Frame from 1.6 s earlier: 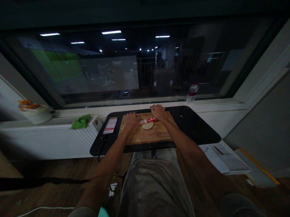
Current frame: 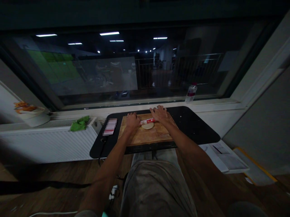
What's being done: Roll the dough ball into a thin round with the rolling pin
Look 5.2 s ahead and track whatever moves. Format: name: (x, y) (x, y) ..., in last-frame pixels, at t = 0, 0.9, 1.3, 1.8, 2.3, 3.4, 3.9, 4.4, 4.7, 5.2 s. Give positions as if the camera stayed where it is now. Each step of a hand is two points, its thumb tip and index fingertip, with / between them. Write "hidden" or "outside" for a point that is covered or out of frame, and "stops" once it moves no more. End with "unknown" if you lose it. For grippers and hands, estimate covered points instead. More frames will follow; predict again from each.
right hand: (150, 108)/(153, 110) (150, 110)/(153, 111) (151, 112)/(154, 114) (151, 112)/(154, 114) (151, 110)/(154, 111) (156, 118)/(157, 119) (156, 119)/(157, 119) (155, 114)/(156, 115) (153, 112)/(155, 113) (151, 109)/(154, 110)

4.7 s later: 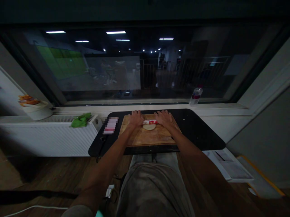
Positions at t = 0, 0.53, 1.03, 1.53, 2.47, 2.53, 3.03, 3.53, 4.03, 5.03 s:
left hand: (141, 115)/(140, 113) (141, 113)/(140, 112) (141, 114)/(140, 113) (142, 116)/(141, 116) (142, 118)/(140, 115) (142, 117)/(140, 114) (141, 116)/(138, 112) (142, 116)/(139, 112) (142, 117)/(138, 113) (142, 120)/(141, 120)
right hand: (155, 113)/(157, 114) (154, 110)/(156, 111) (153, 111)/(156, 112) (156, 116)/(157, 116) (157, 117)/(158, 119) (156, 116)/(158, 118) (153, 112)/(156, 111) (154, 111)/(156, 111) (155, 113)/(156, 113) (160, 121)/(160, 121)

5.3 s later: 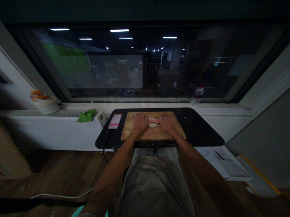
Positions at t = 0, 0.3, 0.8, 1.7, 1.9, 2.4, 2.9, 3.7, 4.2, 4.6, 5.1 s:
left hand: (145, 116)/(143, 116) (145, 114)/(143, 113) (144, 113)/(142, 112) (144, 113)/(140, 110) (143, 112)/(141, 109) (142, 114)/(141, 111) (144, 116)/(142, 114) (143, 114)/(141, 111) stops
right hand: (161, 117)/(161, 117) (158, 113)/(159, 115) (155, 109)/(157, 110) (154, 110)/(155, 110) (154, 110)/(156, 109) (155, 111)/(156, 110) (158, 116)/(159, 118) (158, 113)/(159, 112) (155, 109)/(157, 110) stops

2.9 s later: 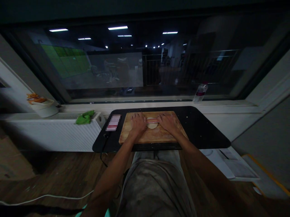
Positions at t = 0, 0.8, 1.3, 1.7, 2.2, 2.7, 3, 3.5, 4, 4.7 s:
wooden rolling pin with red and white label: (152, 121) (152, 119) (152, 117) (151, 117) (151, 118) (153, 119) (154, 120) (154, 124) (159, 110) (158, 108)
left hand: (144, 117)/(142, 115) (143, 114)/(141, 111) (143, 113)/(141, 110) (144, 114)/(141, 111) (142, 114)/(140, 112) (143, 114)/(142, 112) (145, 116)/(144, 115) (145, 120)/(144, 122) (136, 114)/(138, 114) (154, 121)/(148, 120)
right hand: (159, 116)/(160, 118) (158, 112)/(159, 112) (155, 109)/(157, 109) (155, 110)/(157, 109) (155, 110)/(157, 109) (158, 112)/(158, 114) (160, 115)/(160, 116) (162, 121)/(163, 119) (169, 117)/(166, 113) (165, 117)/(163, 113)

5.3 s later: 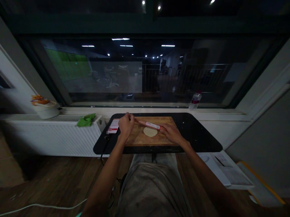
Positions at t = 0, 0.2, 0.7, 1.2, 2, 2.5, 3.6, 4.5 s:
wooden rolling pin with red and white label: (151, 125) (150, 127) (150, 126) (150, 127) (150, 132) (151, 134) (150, 128) (152, 132)
left hand: (131, 115)/(132, 117) (140, 117)/(140, 117) (142, 122)/(142, 118) unknown
right hand: (161, 130)/(157, 125) (159, 129)/(156, 125) (157, 122)/(157, 123) (157, 122)/(155, 120) (160, 126)/(160, 128) (161, 130)/(162, 125) (159, 121)/(158, 118) (162, 126)/(162, 127)

